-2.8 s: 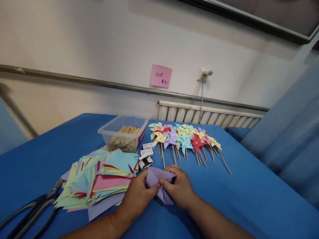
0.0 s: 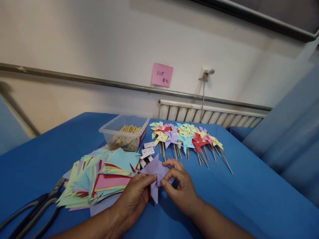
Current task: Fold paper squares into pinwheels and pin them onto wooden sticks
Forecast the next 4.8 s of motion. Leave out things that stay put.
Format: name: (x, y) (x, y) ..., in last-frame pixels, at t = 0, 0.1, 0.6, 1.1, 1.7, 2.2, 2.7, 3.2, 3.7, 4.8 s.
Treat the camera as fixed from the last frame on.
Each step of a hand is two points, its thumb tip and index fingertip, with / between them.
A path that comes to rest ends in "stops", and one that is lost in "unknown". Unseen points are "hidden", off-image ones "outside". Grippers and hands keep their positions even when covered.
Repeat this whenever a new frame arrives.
purple paper pinwheel: (158, 175) (159, 176) (160, 176) (160, 176) (164, 185) (165, 179) (163, 178) (158, 174) (157, 174) (159, 178)
left hand: (160, 175)/(158, 178) (161, 175)/(161, 176) (162, 174)/(163, 174) (163, 176)/(163, 176) (168, 187)/(166, 176) (164, 179)/(161, 171) (164, 177)/(166, 170) (157, 172)/(159, 163) (157, 173)/(159, 164) (162, 177)/(163, 170)
right hand: (164, 182)/(164, 185) (165, 181)/(165, 184) (166, 180)/(166, 183) (165, 180)/(166, 183) (165, 186)/(164, 168) (165, 173)/(169, 166) (164, 173)/(168, 166) (170, 190)/(158, 176) (161, 188)/(160, 185) (164, 181)/(166, 184)

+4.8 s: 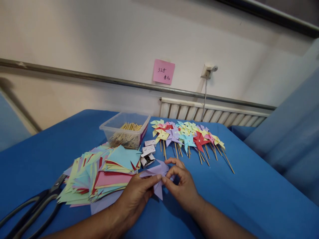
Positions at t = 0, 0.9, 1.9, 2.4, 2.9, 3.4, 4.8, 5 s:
purple paper pinwheel: (159, 176) (163, 186) (165, 175) (164, 176) (156, 171) (157, 174) (162, 177) (162, 176)
left hand: (162, 175)/(164, 168) (165, 187)/(169, 182) (165, 177)/(167, 173) (164, 174)/(166, 172) (154, 168)/(158, 163) (156, 171)/(158, 170) (164, 176)/(165, 174) (164, 176)/(165, 174)
right hand: (164, 179)/(167, 183) (168, 177)/(166, 165) (169, 168)/(175, 163) (166, 172)/(172, 164) (167, 190)/(163, 175) (164, 188)/(160, 182) (164, 179)/(171, 184) (163, 178)/(171, 184)

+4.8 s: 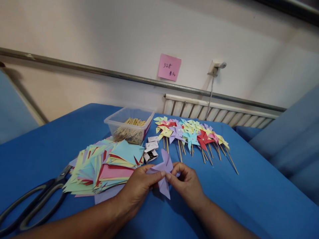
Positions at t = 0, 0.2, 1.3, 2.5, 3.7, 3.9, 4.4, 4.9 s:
purple paper pinwheel: (165, 173) (165, 172) (165, 175) (165, 181) (167, 207) (168, 209) (167, 204) (167, 199)
left hand: (167, 172)/(168, 170) (167, 172)/(167, 170) (167, 175)/(166, 175) (167, 181)/(160, 184) (167, 216)/(174, 206) (165, 218)/(172, 206) (166, 212)/(173, 202) (166, 206)/(172, 198)
right hand: (167, 175)/(174, 180) (166, 174)/(174, 180) (168, 173)/(172, 162) (165, 179)/(168, 168) (153, 162)/(149, 161) (151, 158)/(148, 158) (152, 156)/(150, 158) (154, 153)/(152, 156)

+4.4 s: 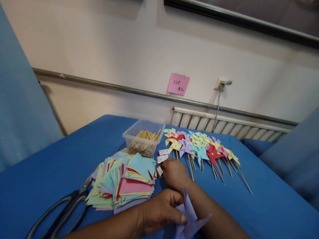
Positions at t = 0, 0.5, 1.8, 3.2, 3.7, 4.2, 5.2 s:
purple paper pinwheel: (188, 220) (188, 216) hidden (186, 199) (183, 190) stops
left hand: (189, 229)/(193, 219) (188, 223)/(191, 215) unknown
right hand: (166, 169)/(163, 170) (168, 166)/(166, 168) (186, 188)/(184, 188) (189, 187)/(188, 187) unknown

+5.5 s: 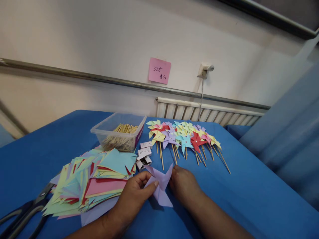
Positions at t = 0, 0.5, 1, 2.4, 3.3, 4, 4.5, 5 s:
purple paper pinwheel: (160, 184) (160, 184) (157, 180) (152, 174) stops
left hand: (161, 181)/(157, 185) (161, 181)/(156, 185) (157, 177)/(155, 179) (153, 171)/(152, 174) (154, 172)/(152, 174) (156, 177)/(154, 180) (158, 179)/(156, 180) (158, 180)/(157, 180)
right hand: (170, 176)/(169, 178) (169, 181)/(165, 180) (167, 182)/(164, 183) (168, 185)/(165, 188) (169, 186)/(165, 188) (162, 181)/(157, 182) (164, 180)/(158, 179) (164, 180)/(158, 180)

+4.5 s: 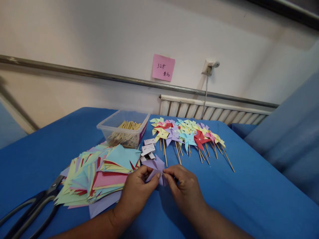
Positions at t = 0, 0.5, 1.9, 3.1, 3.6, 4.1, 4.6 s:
purple paper pinwheel: (158, 169) (157, 170) (162, 173) (160, 176) (163, 175) (158, 172) (151, 174)
left hand: (161, 174)/(159, 175) (161, 175)/(160, 175) (158, 178)/(160, 174) (159, 180)/(160, 179) (160, 176)/(159, 175) (160, 179)/(162, 172) (155, 170)/(158, 174)
right hand: (168, 176)/(161, 174) (168, 175)/(162, 175) (163, 177)/(173, 155) (165, 178)/(164, 179) (164, 175)/(165, 176) (167, 180)/(161, 180) (166, 189)/(152, 180)

